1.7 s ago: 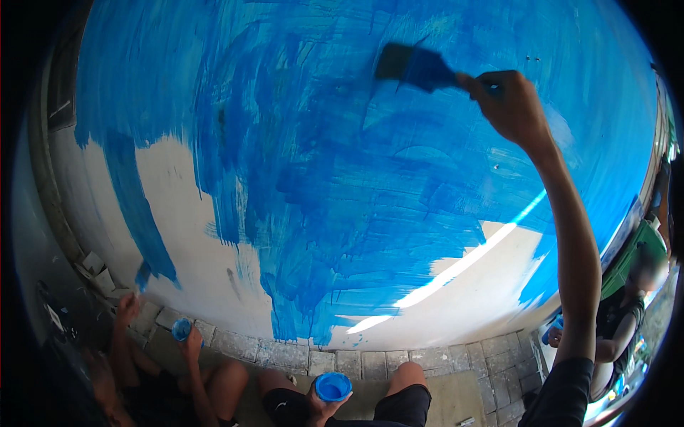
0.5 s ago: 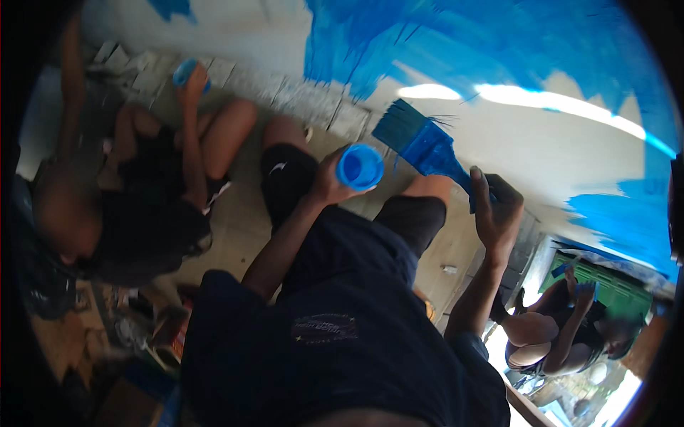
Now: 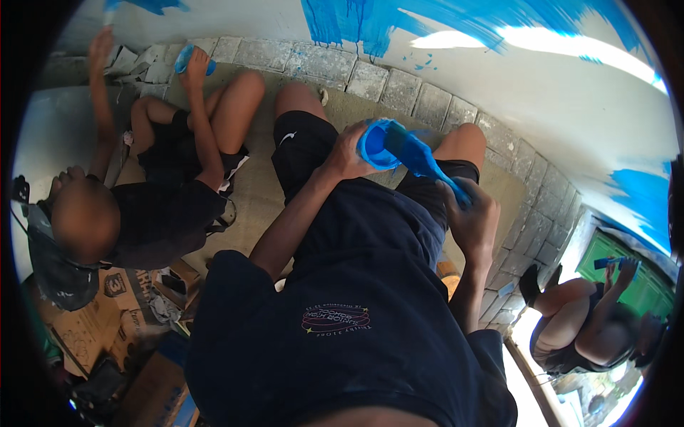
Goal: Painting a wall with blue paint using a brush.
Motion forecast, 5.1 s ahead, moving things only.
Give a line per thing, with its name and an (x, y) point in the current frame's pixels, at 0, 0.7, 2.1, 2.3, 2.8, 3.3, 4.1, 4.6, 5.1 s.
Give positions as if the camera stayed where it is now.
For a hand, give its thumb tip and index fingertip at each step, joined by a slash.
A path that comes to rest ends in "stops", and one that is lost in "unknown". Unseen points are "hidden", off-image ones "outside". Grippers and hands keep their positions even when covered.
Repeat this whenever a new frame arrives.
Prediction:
wide blue paintbrush: (419, 159) (409, 140) (420, 152) (420, 148) (436, 132) (446, 83) (452, 89) (460, 86) (457, 98)
cup of blue paint: (378, 145) (384, 141) (386, 145) (387, 145) (404, 120) (402, 69) (411, 68) (408, 66) (403, 77)
left hand: (390, 168)/(383, 123) (392, 162)/(385, 120) (393, 167)/(389, 122) (394, 164)/(393, 121) (412, 149)/(409, 97) (420, 104)/(406, 45) (421, 105)/(411, 34) (421, 103)/(411, 33) (421, 109)/(400, 46)
right hand: (447, 185)/(455, 185) (416, 142)/(422, 144) (461, 157)/(455, 170) (454, 159)/(453, 162) (453, 156)/(462, 142) (461, 136)/(473, 103) (452, 144)/(470, 114) (475, 131)/(497, 113) (513, 124)/(505, 125)

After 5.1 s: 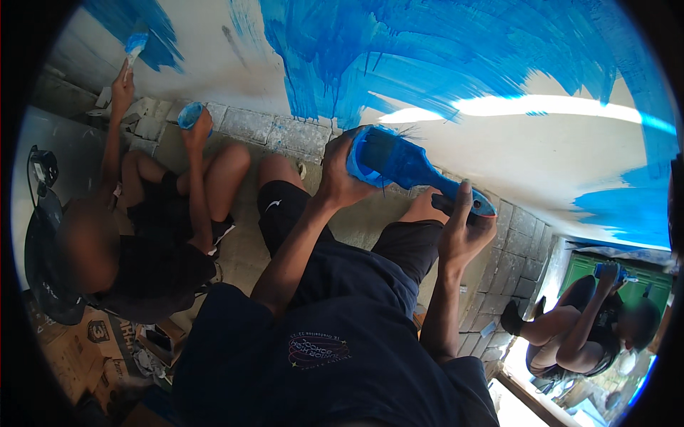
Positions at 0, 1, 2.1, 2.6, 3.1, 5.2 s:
wide blue paintbrush: (417, 171) (406, 190) (428, 98) (470, 93) (579, 194) (491, 106)
cup of blue paint: (373, 156) (372, 183) (354, 188) (354, 186) (352, 186) (342, 183)
left hand: (388, 182)/(370, 130) (381, 207)/(374, 157) (369, 205)/(355, 175) (368, 204)/(356, 175) (367, 204)/(355, 175) (357, 200)/(345, 175)
right hand: (463, 186)/(458, 187) (451, 187)/(440, 193) (470, 140)/(464, 129) (493, 137)/(496, 129) (575, 233)/(570, 230) (486, 156)/(507, 151)

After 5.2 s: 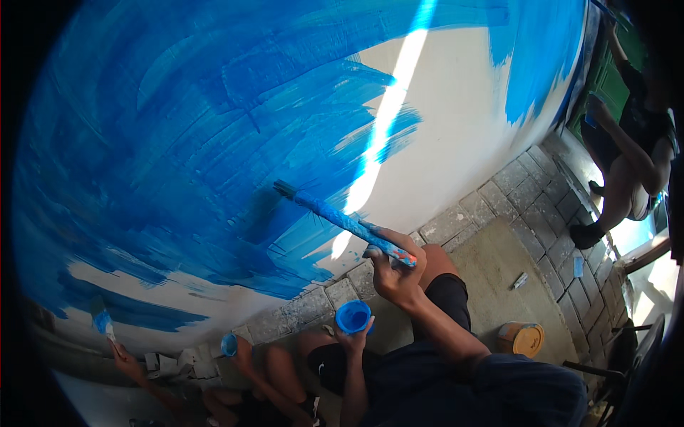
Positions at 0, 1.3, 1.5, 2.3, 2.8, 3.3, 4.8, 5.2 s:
wide blue paintbrush: (337, 217) (487, 144) (502, 111) (344, 123) (418, 70) (410, 85) (457, 67) (436, 86)
right hand: (372, 245)/(379, 224) (508, 176)/(509, 172) (522, 156)/(517, 155) (387, 157)/(395, 157) (439, 133)/(434, 137) (440, 125)/(439, 129) (491, 89)/(496, 91) (461, 120)/(469, 120)

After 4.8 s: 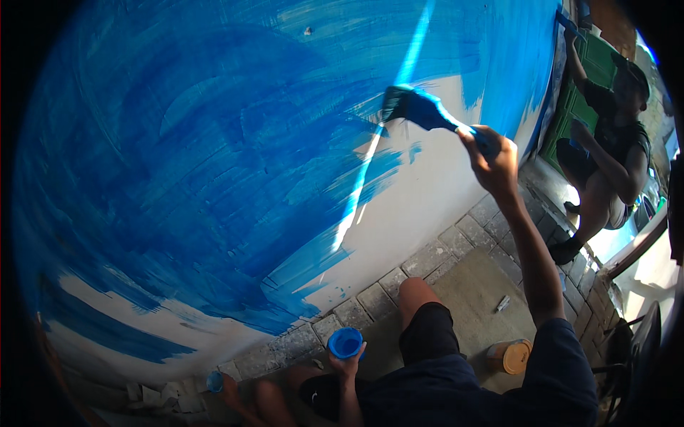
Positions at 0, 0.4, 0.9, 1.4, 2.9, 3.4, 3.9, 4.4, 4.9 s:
wide blue paintbrush: (434, 114) (416, 132) (476, 119) (361, 197) (355, 192) (499, 132) (379, 153) (453, 121) (421, 146)
cup of blue paint: (345, 344) (346, 343) (346, 342) (346, 346) (347, 344) (345, 345) (342, 353) (347, 355) (342, 363)
left hand: (364, 344)/(340, 336) (366, 345)/(344, 336) (363, 343)/(339, 336) (363, 345)/(339, 337) (365, 345)/(343, 338) (364, 346)/(339, 339) (358, 350)/(336, 346) (367, 355)/(341, 349) (364, 362)/(338, 357)
right hand: (463, 132)/(467, 133) (437, 160)/(444, 160) (498, 136)/(502, 138) (397, 218)/(403, 208) (382, 226)/(391, 221) (509, 143)/(512, 148) (411, 176)/(417, 172) (466, 157)/(466, 154) (442, 177)/(448, 178)

